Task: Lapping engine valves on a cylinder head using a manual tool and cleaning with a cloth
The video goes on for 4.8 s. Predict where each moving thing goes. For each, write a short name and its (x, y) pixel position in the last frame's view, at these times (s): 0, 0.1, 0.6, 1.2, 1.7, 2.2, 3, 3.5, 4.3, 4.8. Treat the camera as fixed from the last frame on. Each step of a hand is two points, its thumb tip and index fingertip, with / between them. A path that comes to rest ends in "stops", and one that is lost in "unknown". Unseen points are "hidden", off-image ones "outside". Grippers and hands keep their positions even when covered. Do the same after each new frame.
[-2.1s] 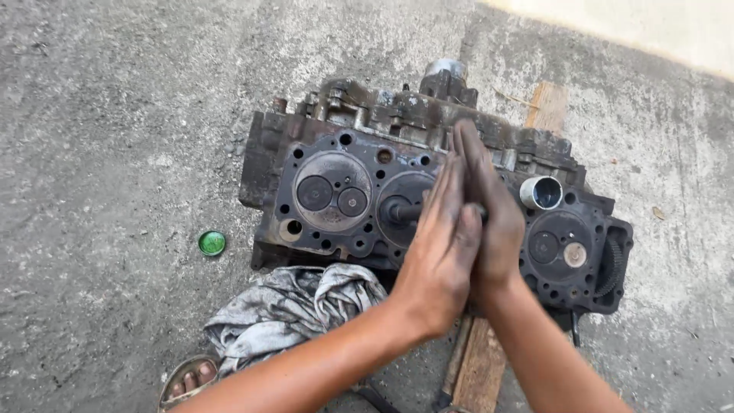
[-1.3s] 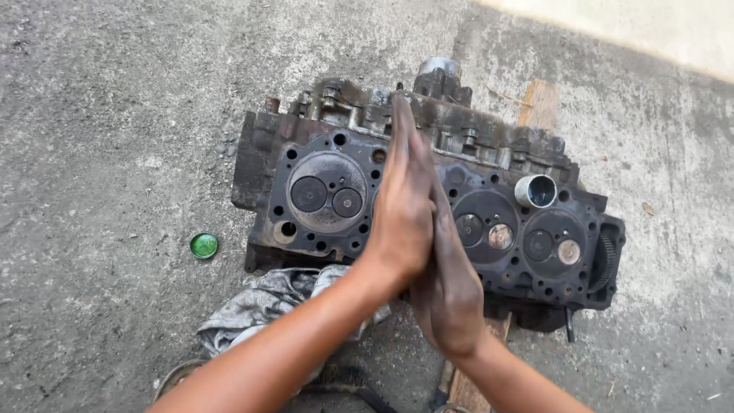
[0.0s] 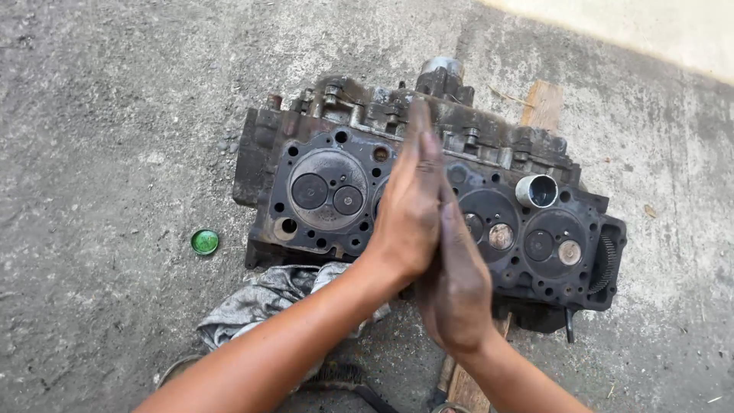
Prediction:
black suction-cup valve lapping stick: (431, 209) (414, 208) (430, 216) (443, 225) (422, 233) (437, 227) (425, 239) (428, 228) (439, 232) (412, 231)
left hand: (426, 140)/(421, 96) (447, 193)/(433, 126) (464, 194)/(455, 137) (471, 239)/(445, 172) (419, 174)/(409, 125) (456, 229)/(443, 170) (429, 181)/(417, 137) (450, 220)/(432, 155) (473, 240)/(450, 175) (405, 166)/(387, 115)
right hand: (445, 206)/(425, 150) (445, 204)/(428, 149) (461, 193)/(445, 143) (465, 177)/(453, 133) (438, 234)/(418, 177) (463, 182)/(447, 133) (442, 239)/(428, 180) (421, 248)/(414, 192) (465, 189)/(451, 145) (423, 248)/(411, 187)

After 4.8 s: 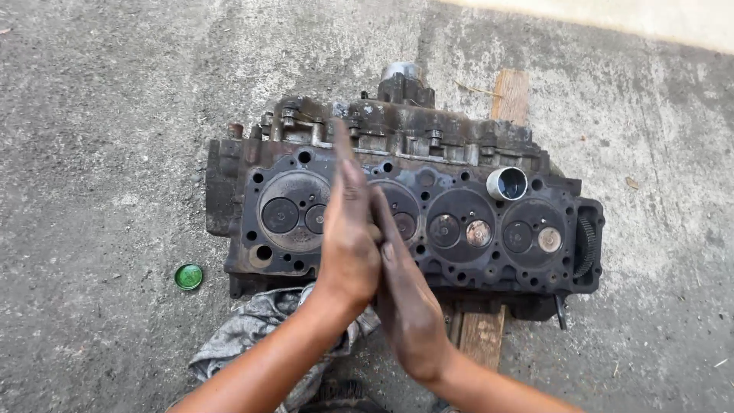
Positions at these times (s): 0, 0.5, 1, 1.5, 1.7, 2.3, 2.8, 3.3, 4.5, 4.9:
black suction-cup valve lapping stick: (373, 232) (399, 226) (374, 232) (402, 226) (378, 239) (400, 234) (375, 234) (400, 235) (380, 236) (388, 238)
left hand: (349, 170)/(336, 119) (419, 238)/(402, 171) (350, 171)/(340, 125) (421, 244)/(409, 177) (357, 182)/(352, 129) (421, 231)/(412, 163) (353, 184)/(337, 131) (410, 239)/(407, 175) (360, 173)/(348, 123) (375, 197)/(360, 148)
right hand: (384, 247)/(370, 187) (417, 195)/(402, 147) (387, 249)/(373, 195) (425, 185)/(406, 143) (391, 251)/(373, 195) (428, 193)/(410, 156) (392, 241)/(374, 194) (418, 200)/(399, 165) (402, 239)/(371, 196) (401, 230)/(373, 187)

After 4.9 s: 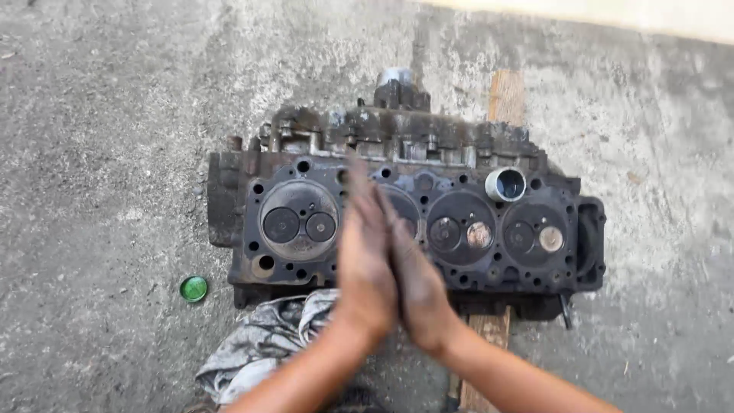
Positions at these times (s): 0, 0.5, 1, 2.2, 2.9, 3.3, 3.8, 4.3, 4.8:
left hand: (364, 196)/(353, 147) (364, 186)/(351, 134) (368, 209)/(362, 147) (409, 228)/(399, 163) (404, 236)/(398, 171) (372, 209)/(369, 154) (380, 215)/(378, 153) (377, 212)/(377, 153) (389, 220)/(379, 161)
right hand: (396, 228)/(368, 186) (420, 216)/(398, 175) (385, 232)/(361, 180) (422, 185)/(400, 148) (420, 193)/(396, 157) (412, 184)/(393, 145) (404, 197)/(383, 146) (427, 190)/(403, 147) (397, 210)/(384, 164)

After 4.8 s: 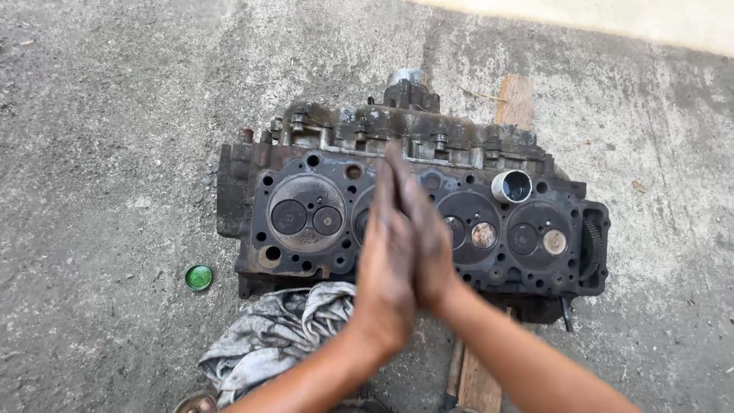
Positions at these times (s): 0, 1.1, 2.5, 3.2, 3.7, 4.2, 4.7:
black suction-cup valve lapping stick: (395, 225) (376, 238) (383, 218) (386, 209) (380, 209) (369, 237) (402, 218)
dirty gray-white cloth: (278, 336) (291, 337) (238, 365) (241, 363) (207, 346) (185, 340) (185, 340)
left hand: (400, 215)/(390, 158) (327, 369)/(279, 304) outside/(189, 367) (167, 396)/(190, 357) (153, 335)/(166, 313) (344, 212)/(335, 159) (388, 155)/(359, 92)
right hand: (406, 208)/(394, 162) (368, 282)/(365, 212) (386, 217)/(389, 188) (398, 204)/(401, 184) (370, 199)/(396, 185) (424, 175)/(388, 129) (415, 164)/(394, 114)

